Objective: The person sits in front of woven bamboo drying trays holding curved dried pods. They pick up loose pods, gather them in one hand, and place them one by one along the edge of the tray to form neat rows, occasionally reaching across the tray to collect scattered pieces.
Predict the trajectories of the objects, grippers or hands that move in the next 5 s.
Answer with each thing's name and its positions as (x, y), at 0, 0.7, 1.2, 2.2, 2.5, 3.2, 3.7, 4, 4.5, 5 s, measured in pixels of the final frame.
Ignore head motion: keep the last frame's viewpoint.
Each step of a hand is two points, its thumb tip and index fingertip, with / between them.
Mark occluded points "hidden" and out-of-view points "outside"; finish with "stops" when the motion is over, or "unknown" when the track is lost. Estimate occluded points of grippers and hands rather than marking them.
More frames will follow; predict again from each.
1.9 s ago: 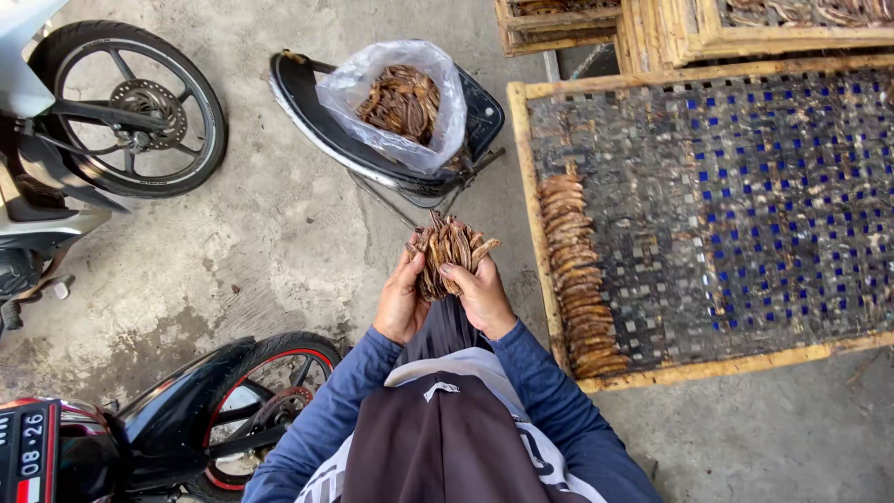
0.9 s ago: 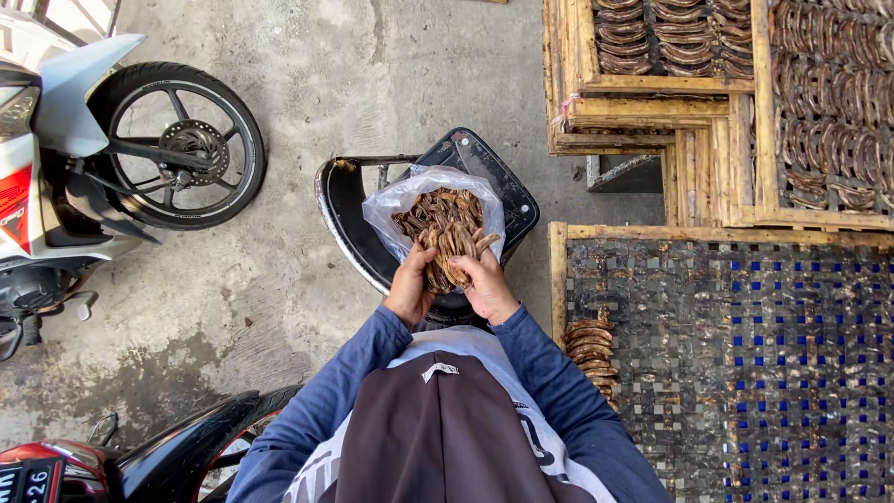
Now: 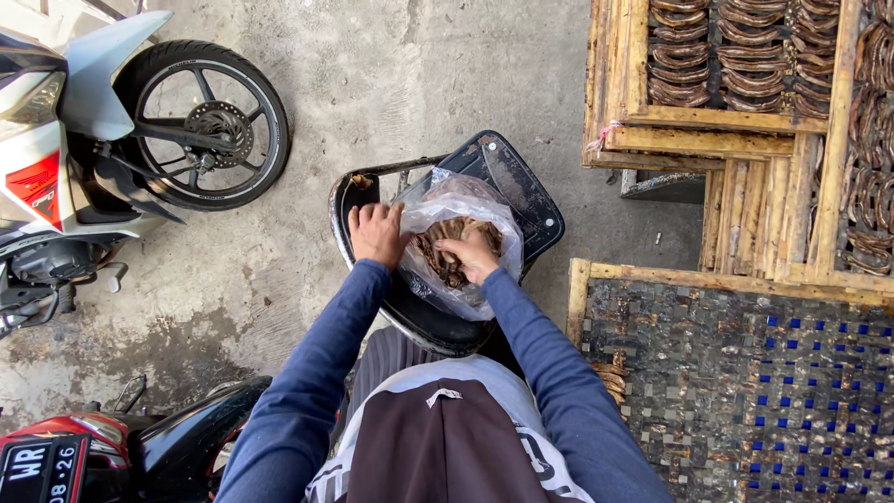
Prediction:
bunch of dried brown pods: (455, 246) (436, 248) (429, 247) (442, 247) (463, 271) stops
left hand: (410, 234)/(399, 201) (384, 214)/(379, 211) (385, 216)/(382, 212) (395, 232)/(371, 195) (391, 293)/(378, 262) (430, 361)/(436, 346) (480, 402)/(469, 377) (466, 402)/(452, 380) (572, 417)/(576, 402) (589, 447)/(598, 436)
right hand: (435, 240)/(436, 233) (429, 217)/(426, 203) (443, 213)/(434, 196) (451, 229)/(436, 212) (447, 300)/(445, 292) outside (576, 498)/(589, 482) (578, 493)/(586, 476) (764, 492)/(773, 480) (857, 481)/(880, 466)

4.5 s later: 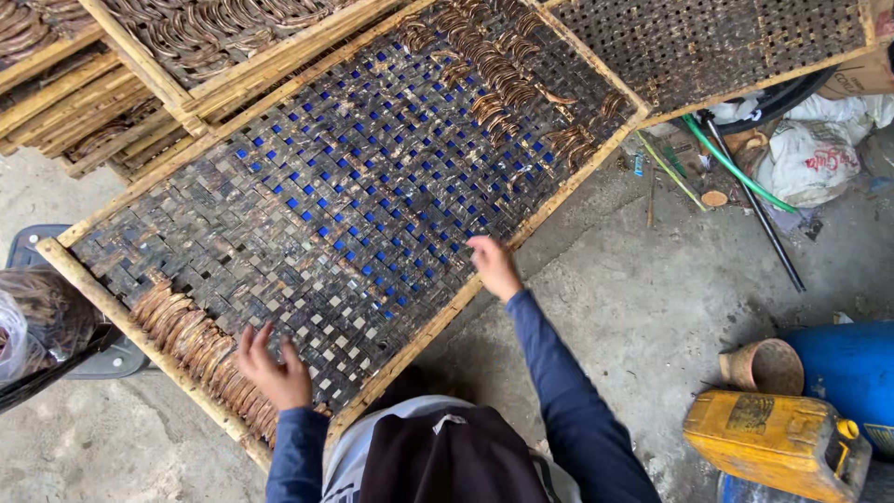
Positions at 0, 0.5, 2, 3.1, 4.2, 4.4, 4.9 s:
curved dried pod with grayish side: hidden hidden (432, 148) (336, 233) (150, 292) (159, 291) (161, 296)
left hand: (287, 339)/(271, 327) (345, 346)/(340, 332) (385, 271)/(384, 267) (315, 243)/(318, 239) (141, 305)/(119, 300) (144, 300)/(124, 300) (163, 301)/(130, 301)
right hand: (473, 250)/(469, 238) (514, 191)/(509, 171) (437, 152)/(434, 144) (354, 222)/(347, 219) (167, 285)/(158, 274) (175, 280)/(166, 273) (183, 282)/(180, 277)

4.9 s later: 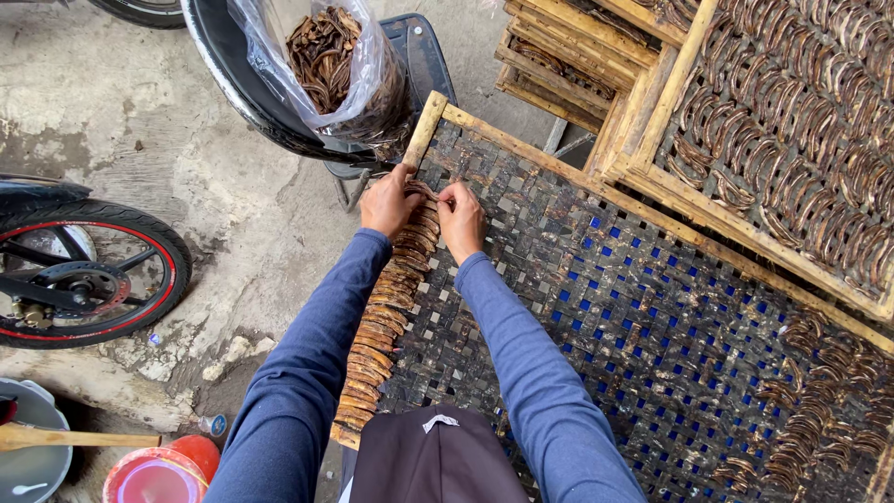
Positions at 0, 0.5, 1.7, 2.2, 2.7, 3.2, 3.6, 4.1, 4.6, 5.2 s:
curved dried pod with grayish side: (423, 191) (425, 190) (433, 190) (424, 185) (448, 161) (445, 169) (444, 182) (451, 202) stops
curved dried brown pod: hidden hidden hidden hidden hidden hidden hidden hidden (706, 470) (691, 443)
left hand: (419, 196)/(409, 169) (414, 192)/(403, 164) (411, 186)/(402, 173) (406, 165)/(415, 156) (422, 184)/(424, 176) (432, 171)/(431, 164) (424, 175)/(423, 174) (388, 181)/(393, 172) (389, 328)/(390, 312) (498, 388)/(505, 375)
right hand: (442, 203)/(446, 199) (453, 206)/(453, 199) (463, 208)/(456, 204) (425, 187)/(423, 176) (460, 178)/(456, 177) (446, 171)/(443, 163) (453, 190)/(456, 186) (468, 210)/(468, 195) (673, 433)/(686, 425) (650, 436)/(660, 435)

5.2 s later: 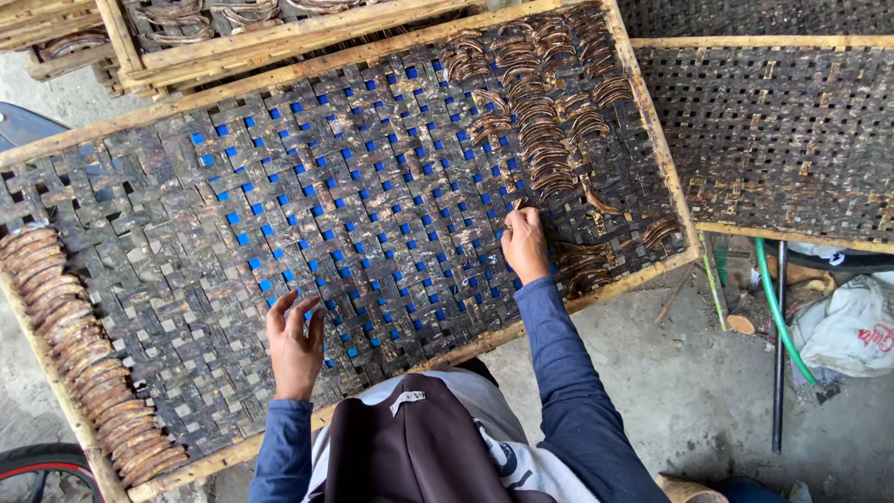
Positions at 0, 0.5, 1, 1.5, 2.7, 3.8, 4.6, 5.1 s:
curved dried brown pod: (521, 207) (439, 196) (181, 233) (71, 209) (10, 204) stops
curved dried brown pod: hidden hidden hidden hidden hidden (514, 120) (516, 100) (511, 128)
left hand: (318, 314)/(313, 300) (339, 274)/(341, 261) (201, 236)/(206, 230) (105, 214)/(102, 208) (69, 241)/(58, 232) (319, 316)/(312, 299) (289, 308)/(281, 296) (292, 317)/(287, 304)
right hand: (507, 230)/(510, 222) (470, 202)/(472, 195) (222, 228)/(215, 220) (136, 201)/(141, 195) (214, 197)/(210, 190) (493, 131)/(496, 127) (525, 98)/(531, 92) (511, 128)/(512, 118)

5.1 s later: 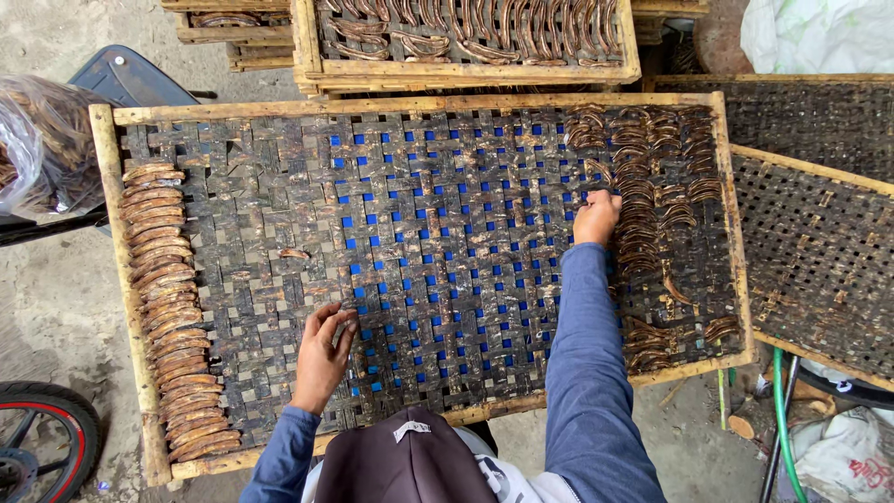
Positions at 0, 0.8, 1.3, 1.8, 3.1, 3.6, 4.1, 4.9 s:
curved dried brown pod: (590, 198) (313, 230) (237, 212) (205, 185) (167, 157) (162, 145) (166, 151) (145, 149)
left hand: (354, 327)/(350, 313) (334, 234)/(343, 226) (281, 223)/(282, 219) (223, 192)/(230, 190) (193, 165)/(184, 171) (182, 152)/(177, 159) (189, 161)/(177, 162) (289, 318)/(276, 293)
right hand: (589, 198)/(593, 189) (360, 226)/(358, 210) (303, 207)/(300, 201) (271, 184)/(273, 177) (233, 158)/(239, 160) (228, 146)/(237, 150) (232, 157)/(245, 154) (548, 205)/(558, 199)

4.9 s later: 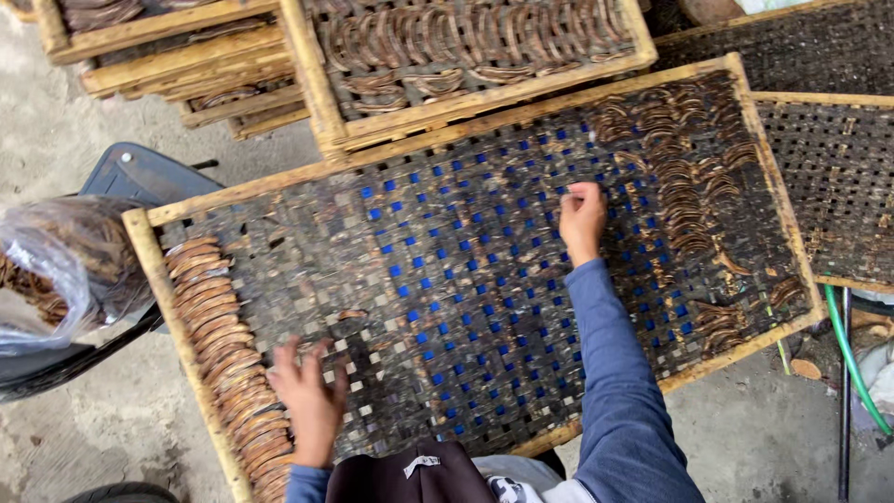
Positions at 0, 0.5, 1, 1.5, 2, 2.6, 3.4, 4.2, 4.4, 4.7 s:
curved dried brown pod: (612, 131) (600, 123) (589, 116) (578, 108) (577, 107) (533, 141) (336, 426) (345, 453) (346, 457) hidden
left hand: (341, 364)/(324, 343) (402, 377)/(363, 341) (395, 374)/(351, 340) (395, 369)/(349, 335) (395, 363)/(349, 331) (406, 341)/(374, 321) (342, 426)/(343, 414) (342, 448)/(336, 442) (338, 458)/(331, 451) (309, 486)/(302, 480)
right hand: (565, 194)/(574, 186) (549, 134)/(566, 99) (546, 130)/(547, 105) (552, 121)/(552, 106) (560, 127)/(563, 116) (542, 149)/(544, 134) (355, 417)/(349, 413) (372, 436)/(364, 433) (369, 436)/(361, 435) (436, 310)/(436, 305)

